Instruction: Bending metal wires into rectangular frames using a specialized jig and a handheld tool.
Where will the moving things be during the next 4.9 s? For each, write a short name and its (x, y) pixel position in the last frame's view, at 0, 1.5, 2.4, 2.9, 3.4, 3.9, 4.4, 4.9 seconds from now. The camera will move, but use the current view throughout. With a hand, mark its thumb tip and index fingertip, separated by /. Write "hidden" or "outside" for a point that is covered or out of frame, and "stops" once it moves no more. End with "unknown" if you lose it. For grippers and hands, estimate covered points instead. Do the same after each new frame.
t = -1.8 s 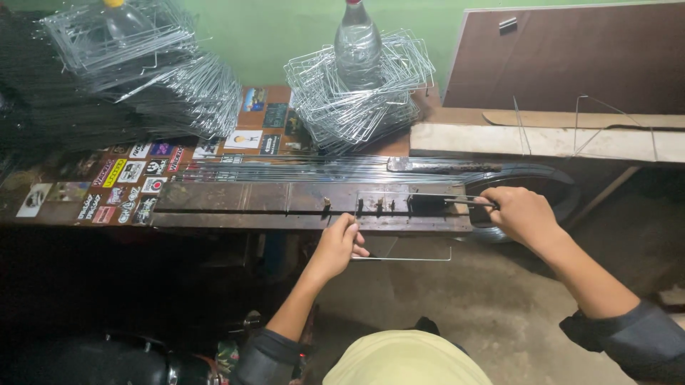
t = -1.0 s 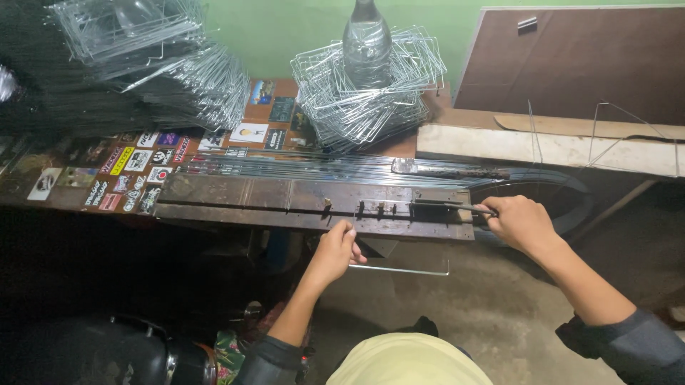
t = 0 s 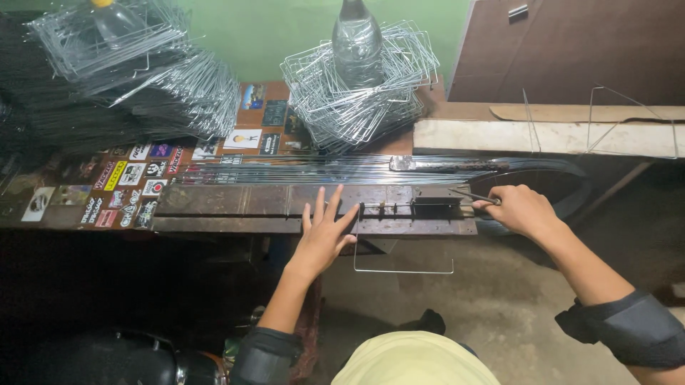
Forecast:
handheld metal bending tool: (487, 199) (505, 197) (483, 172) (475, 175) (480, 176) (484, 182) (488, 191) (497, 205)
right hand: (476, 205)/(492, 205) (511, 203)/(516, 198) (485, 174)/(491, 173) (479, 173)/(481, 171) (487, 175)/(487, 173) (488, 183)/(493, 179) (494, 193)/(501, 191) (498, 210)/(511, 211)

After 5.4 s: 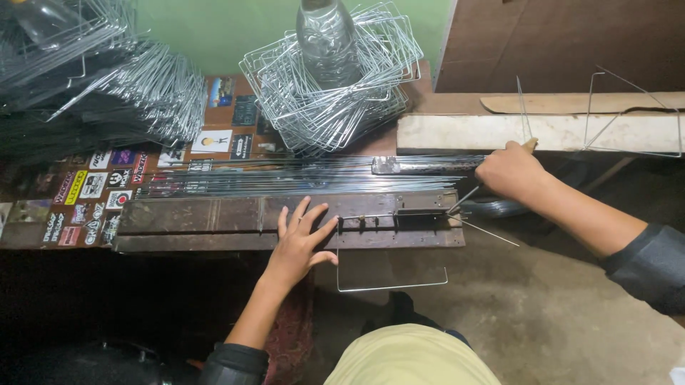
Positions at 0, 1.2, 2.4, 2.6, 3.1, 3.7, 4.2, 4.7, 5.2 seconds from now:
bent metal wire frame: (394, 252) (390, 248) (393, 243) (394, 244) (393, 244) (393, 251) (393, 253) (398, 246) (399, 277)
handheld metal bending tool: (485, 182) (481, 184) (494, 218) (494, 222) (493, 225) (500, 215) (464, 245) (472, 253) (460, 245)
left hand: (337, 262)/(336, 221) (334, 260)/(333, 217) (338, 255)/(335, 213) (339, 255)/(336, 212) (341, 256)/(337, 213) (338, 261)/(337, 216) (340, 255)/(336, 218) (338, 247)/(330, 216) (360, 265)/(367, 240)
right hand: (491, 178)/(498, 182) (489, 182)/(488, 183) (526, 222)/(535, 212) (502, 229)/(513, 234) (513, 238)/(519, 238) (504, 224)/(514, 221) (449, 252)/(459, 267) (449, 255)/(446, 257) (441, 253)/(441, 243)

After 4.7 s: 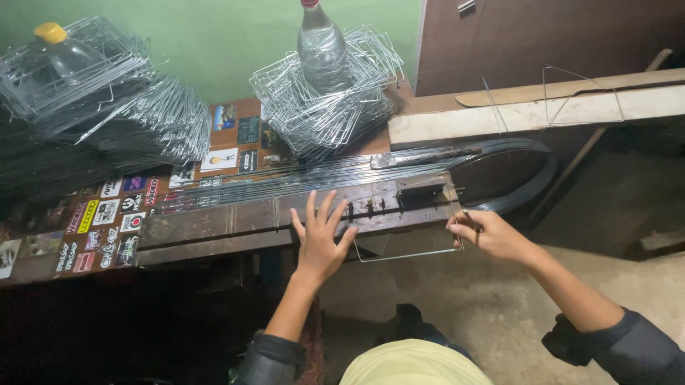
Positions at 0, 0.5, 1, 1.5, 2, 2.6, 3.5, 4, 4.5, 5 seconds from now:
bent metal wire frame: (407, 228) (413, 249) (418, 244) (422, 241) (426, 245) stops
handheld metal bending tool: (472, 224) (461, 215) (474, 195) (467, 182) (464, 182) (464, 180) (475, 190) (453, 198) (474, 191) (492, 168)
left hand: (355, 230)/(345, 203) (377, 242)/(381, 218) (387, 239)/(382, 210) (390, 239)/(385, 208) (383, 231)/(375, 212) (395, 227)/(385, 199) (396, 228)/(386, 199) (399, 229)/(387, 200) (395, 225)/(387, 198) (393, 225)/(386, 199)
right hand: (453, 228)/(450, 232) (446, 223)/(444, 217) (455, 195)/(453, 199) (453, 187)/(453, 191) (451, 188)/(451, 188) (453, 188)/(453, 190) (460, 201)/(461, 193) (444, 205)/(452, 190) (465, 196)/(463, 185) (498, 170)/(497, 164)

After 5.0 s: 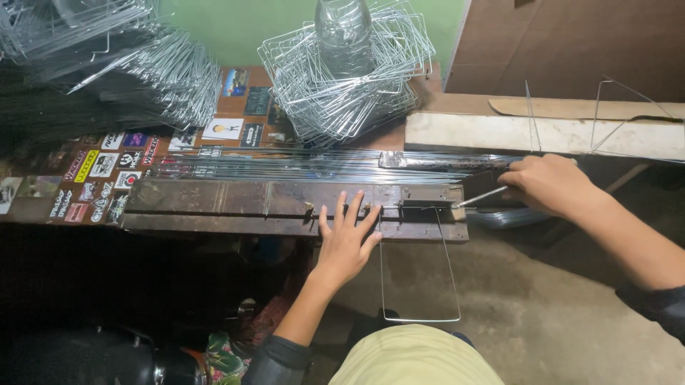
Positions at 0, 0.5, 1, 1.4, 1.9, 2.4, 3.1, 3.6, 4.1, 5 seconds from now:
handheld metal bending tool: (501, 189) (494, 182) (494, 175) (479, 174) (462, 164) (471, 174) (494, 194) (495, 194) (497, 207) (492, 220)
right hand: (508, 194)/(508, 186) (509, 185)/(499, 177) (495, 185)/(504, 170) (488, 165)/(495, 164) (475, 155)/(477, 154) (491, 164)/(484, 163) (510, 193)/(523, 187) (508, 204)/(519, 197) (511, 225)/(520, 225) (495, 233)/(507, 236)

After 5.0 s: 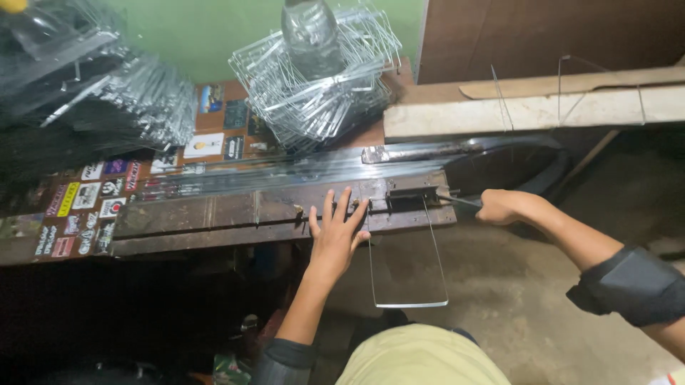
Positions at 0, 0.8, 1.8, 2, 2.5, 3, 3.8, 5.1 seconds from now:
bent metal wire frame: (405, 252) (407, 252) (399, 224) (388, 214) (376, 227) (375, 241) (365, 250) (344, 248)
handheld metal bending tool: (476, 204) (448, 245) (467, 211) (454, 220) (440, 223) (421, 231) (405, 238) (412, 242)
left hand: (368, 234)/(366, 200) (369, 240)/(365, 212) (357, 233)/(362, 219) (346, 229)/(349, 213) (332, 223)/(318, 185) (343, 232)/(340, 189) (334, 248)/(342, 204) (297, 223)/(294, 234)
right hand: (481, 216)/(493, 218) (440, 256)/(436, 254) (446, 231)/(436, 219) (439, 239)/(429, 223) (424, 243)/(413, 229) (411, 250)/(402, 240) (397, 258)/(392, 255) (400, 261)/(392, 255)

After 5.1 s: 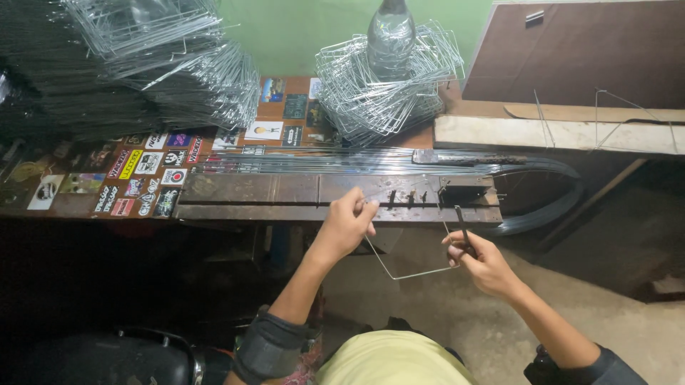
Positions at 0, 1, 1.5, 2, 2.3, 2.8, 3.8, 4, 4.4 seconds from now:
bent metal wire frame: (407, 231) (410, 239) (416, 244) (424, 233) (417, 241) (412, 228) stops
handheld metal bending tool: (464, 233) (456, 235) (454, 238) (482, 225) (453, 229) (464, 225) (471, 211) stops
left hand: (374, 200)/(368, 211) (381, 190)/(372, 203) (392, 200)/(385, 209) (385, 194)/(379, 206) (395, 203)/(388, 212) (374, 191)/(376, 206) stops
right hand: (452, 250)/(443, 245) (449, 254)/(438, 246) (448, 253)/(443, 252) (463, 240)/(459, 238) (446, 247)/(441, 245) (453, 239)/(449, 237) (457, 223)/(451, 225) stops

